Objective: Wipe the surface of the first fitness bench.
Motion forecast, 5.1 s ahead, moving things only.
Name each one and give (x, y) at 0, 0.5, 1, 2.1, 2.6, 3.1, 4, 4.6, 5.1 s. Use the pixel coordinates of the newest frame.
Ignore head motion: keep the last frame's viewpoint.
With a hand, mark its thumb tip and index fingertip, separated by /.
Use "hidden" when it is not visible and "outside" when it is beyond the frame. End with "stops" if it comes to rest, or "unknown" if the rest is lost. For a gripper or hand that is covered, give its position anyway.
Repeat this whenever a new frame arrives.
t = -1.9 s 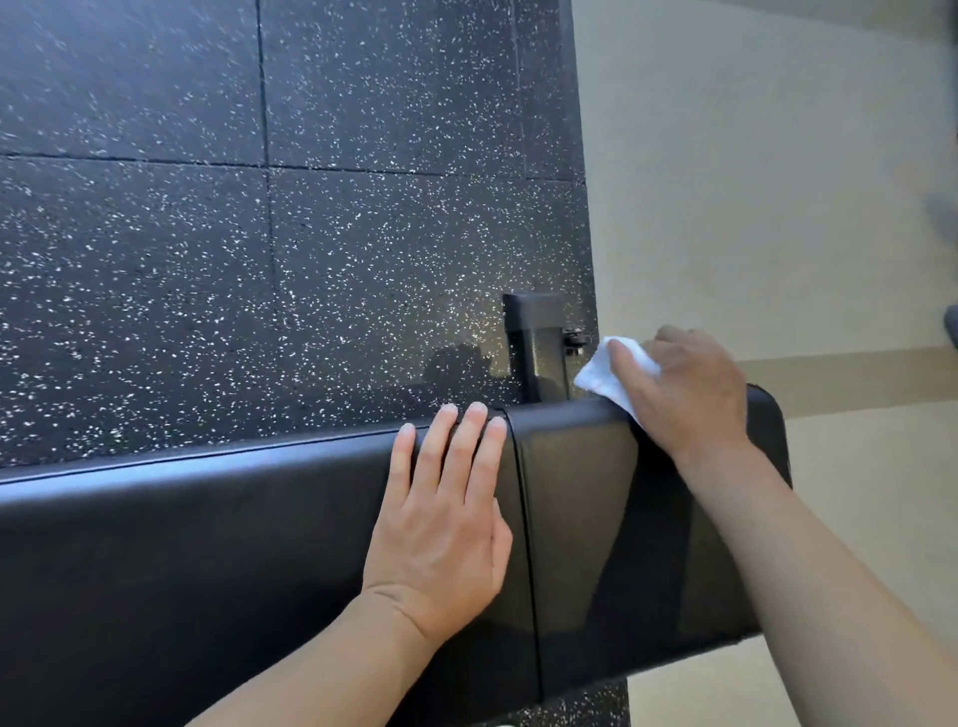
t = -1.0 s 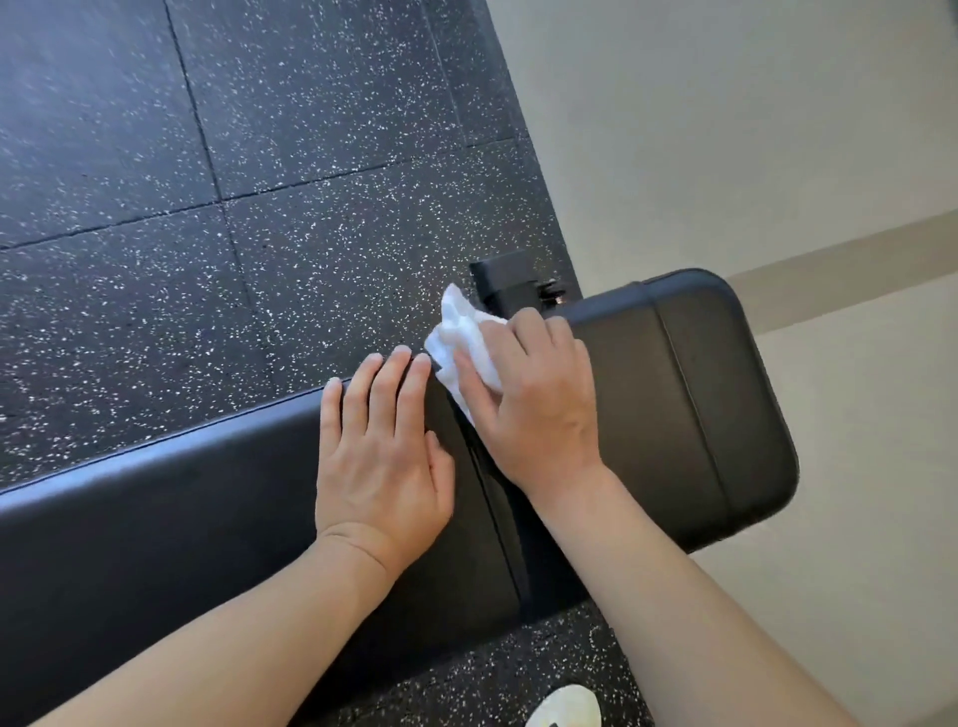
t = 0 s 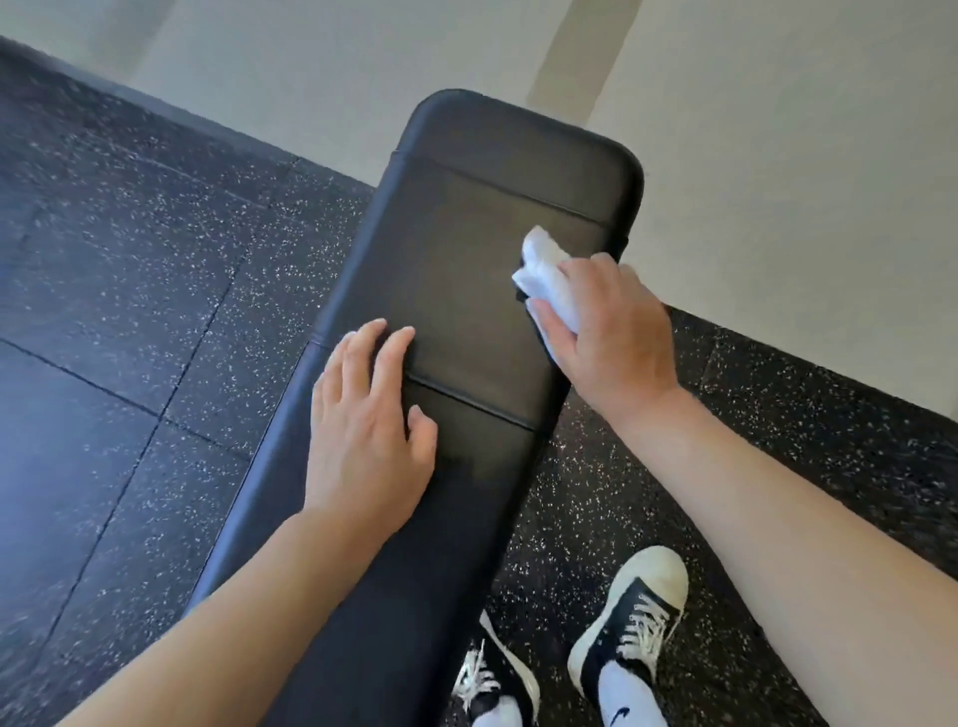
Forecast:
white cleaning wipe: (548, 276) (571, 367) (586, 336) (578, 152) (380, 110) (588, 170) (494, 103) (389, 123) (400, 146)
left hand: (409, 407)/(398, 331) (483, 329)/(494, 271) (478, 330)/(487, 271) (480, 335)/(489, 272) (483, 340)/(490, 279) (443, 171)/(405, 136) (436, 160)/(391, 157) (441, 170)/(392, 164) (445, 172)/(388, 156)
right hand: (543, 298)/(573, 285) (546, 353)/(589, 349) (567, 321)/(601, 323) (574, 173)/(602, 166) (394, 133)/(398, 103) (596, 185)/(614, 170) (489, 106)/(500, 103) (368, 121)/(399, 116) (380, 144)/(409, 145)

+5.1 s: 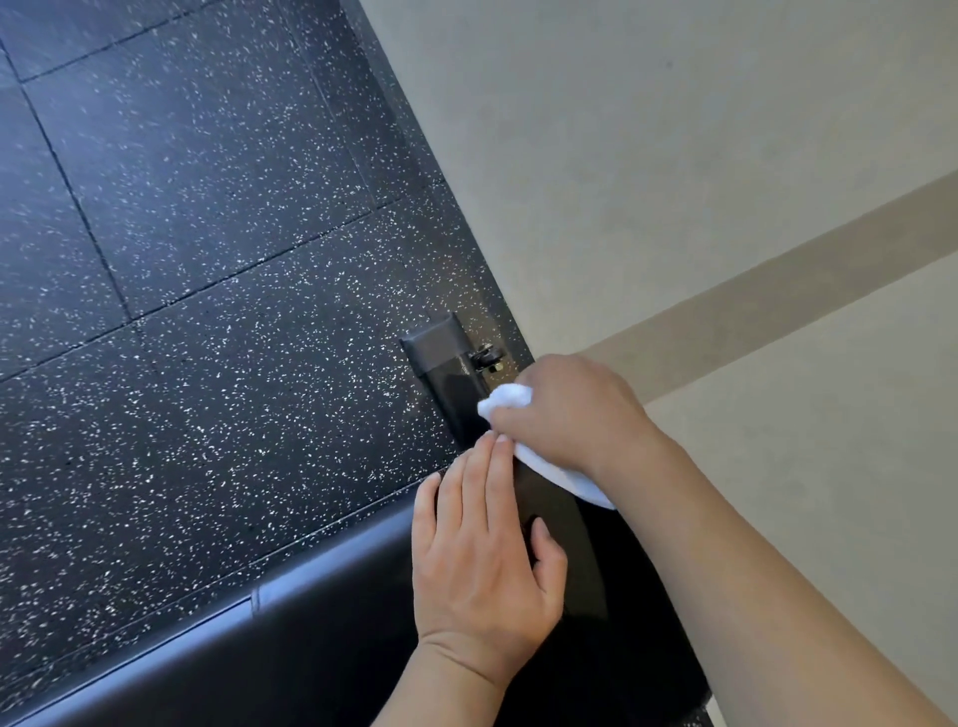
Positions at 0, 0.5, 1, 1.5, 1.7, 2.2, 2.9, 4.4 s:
white cleaning wipe: (518, 420) (603, 434) (663, 525) (638, 483) (724, 614) (648, 491) (722, 605) (278, 565)
left hand: (532, 526)/(495, 440) (531, 526)/(512, 442) (530, 521)/(508, 439) (534, 525)/(505, 440) (534, 523)/(507, 440) (533, 524)/(506, 441) (538, 526)/(510, 441) (250, 642)/(244, 591)
right hand: (500, 403)/(528, 420) (586, 409)/(588, 427) (648, 519)/(674, 544) (622, 466)/(649, 493) (713, 602)/(727, 630) (637, 472)/(654, 501) (726, 590)/(707, 603) (286, 609)/(318, 596)

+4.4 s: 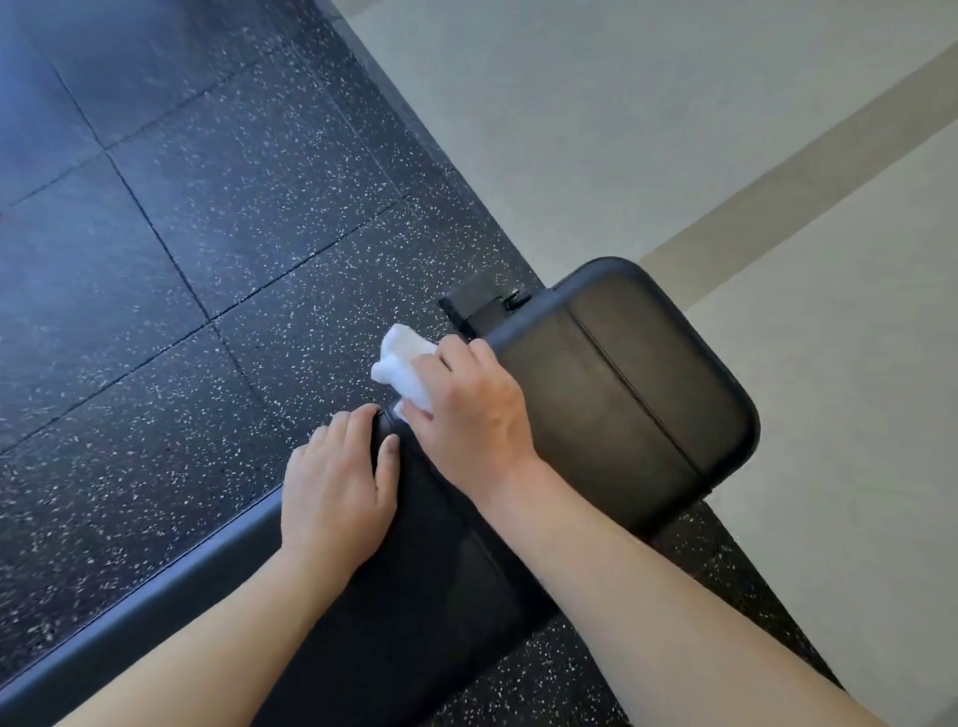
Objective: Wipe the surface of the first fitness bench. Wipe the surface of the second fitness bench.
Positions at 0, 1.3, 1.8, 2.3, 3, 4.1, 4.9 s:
white cleaning wipe: (406, 367) (450, 501) (594, 481) hidden hidden hidden hidden
left hand: (389, 438)/(371, 424) (380, 452)/(358, 416) (186, 575)/(169, 522) unknown
right hand: (414, 406)/(438, 387) (472, 554)/(466, 507) (597, 492)/(605, 469) unknown

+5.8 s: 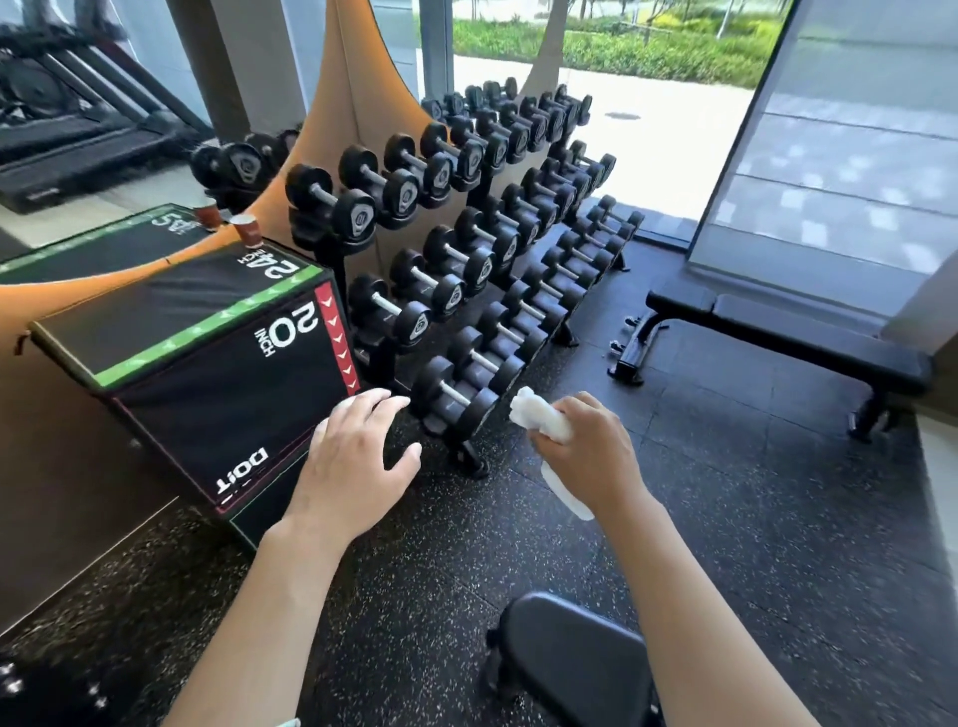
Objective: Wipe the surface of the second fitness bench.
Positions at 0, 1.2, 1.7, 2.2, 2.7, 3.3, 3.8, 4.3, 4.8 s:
white cleaning wipe: (545, 430) (511, 286) (551, 247) (586, 207) (696, 215) (733, 199) (727, 158) (720, 146) (750, 136)
left hand: (414, 445)/(403, 401) (426, 270)/(427, 248) (468, 219)/(470, 204) (523, 180)/(532, 163) (628, 190)/(634, 176) (665, 176)/(668, 165) (676, 147)/(680, 135) (677, 141)/(680, 131) (707, 134)/(705, 125)
right hand: (536, 434)/(550, 430) (502, 273)/(518, 292) (546, 235)/(558, 255) (583, 194)/(589, 213) (694, 206)/(700, 221) (731, 187)/(736, 205) (723, 149)/(729, 163) (716, 138)/(722, 151) (747, 129)/(753, 141)

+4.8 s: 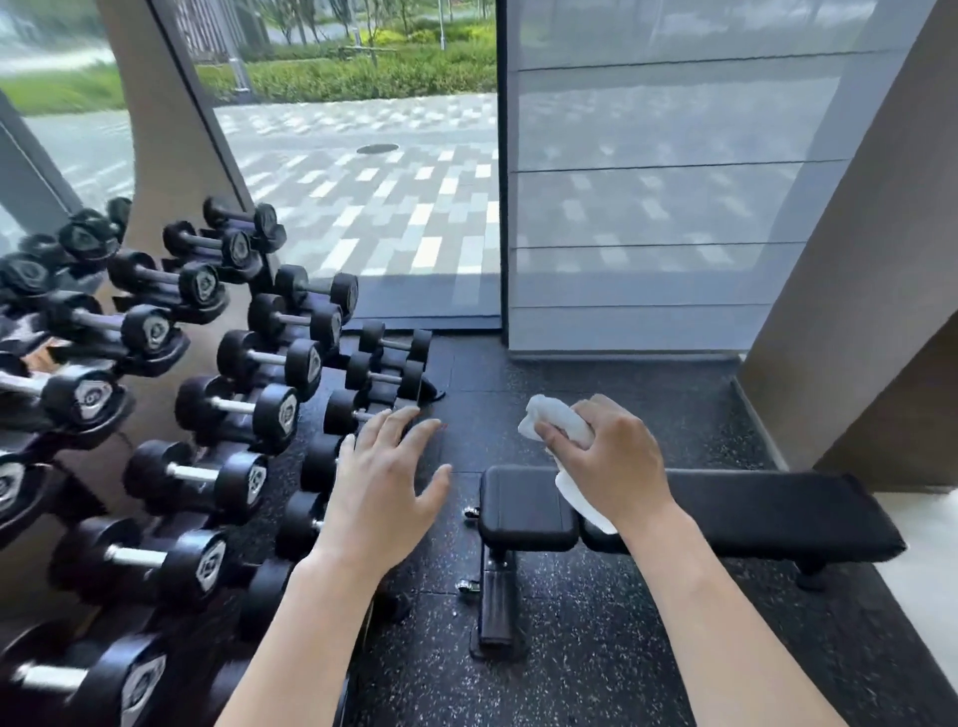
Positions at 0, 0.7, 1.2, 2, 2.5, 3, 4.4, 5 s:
white cleaning wipe: (558, 439) (543, 375) (531, 351) (527, 428) (503, 458) (489, 474) (486, 485) (519, 486)
left hand: (445, 467)/(432, 423) (457, 373)/(447, 344) (441, 324)/(443, 311) (471, 435)/(470, 425) (487, 492)/(475, 478) (496, 526)/(478, 498) (494, 535)/(480, 515) (493, 488)/(481, 477)
right hand: (544, 424)/(571, 444) (529, 363)/(548, 383) (524, 343)/(532, 350) (524, 424)/(523, 424) (500, 454)/(501, 450) (491, 479)/(497, 478) (487, 486)/(492, 484) (520, 487)/(524, 481)

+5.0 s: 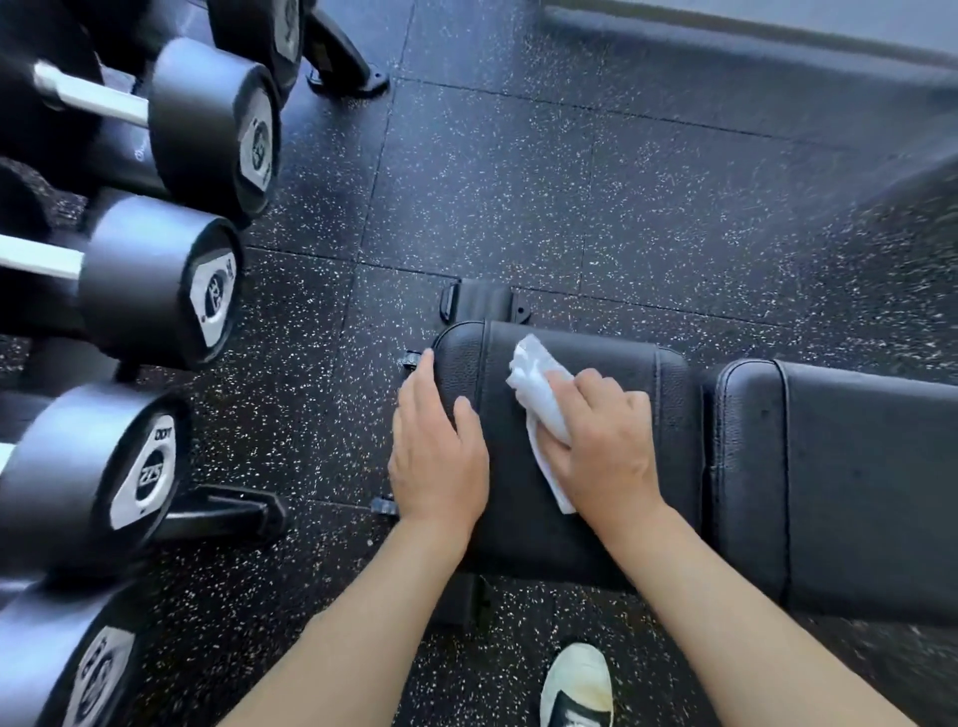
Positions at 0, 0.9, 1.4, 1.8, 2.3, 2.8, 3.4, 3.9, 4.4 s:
white cleaning wipe: (540, 397) (626, 342) (582, 336) (448, 306) (600, 353) (549, 340) (495, 345) (514, 382) (622, 514)
right hand: (544, 402)/(558, 383) (638, 341)/(645, 347) (589, 340)/(595, 332) (457, 323)/(466, 308) (598, 337)/(621, 356) (545, 325)/(580, 343) (498, 359)/(524, 350) (514, 397)/(540, 401) (625, 520)/(644, 518)

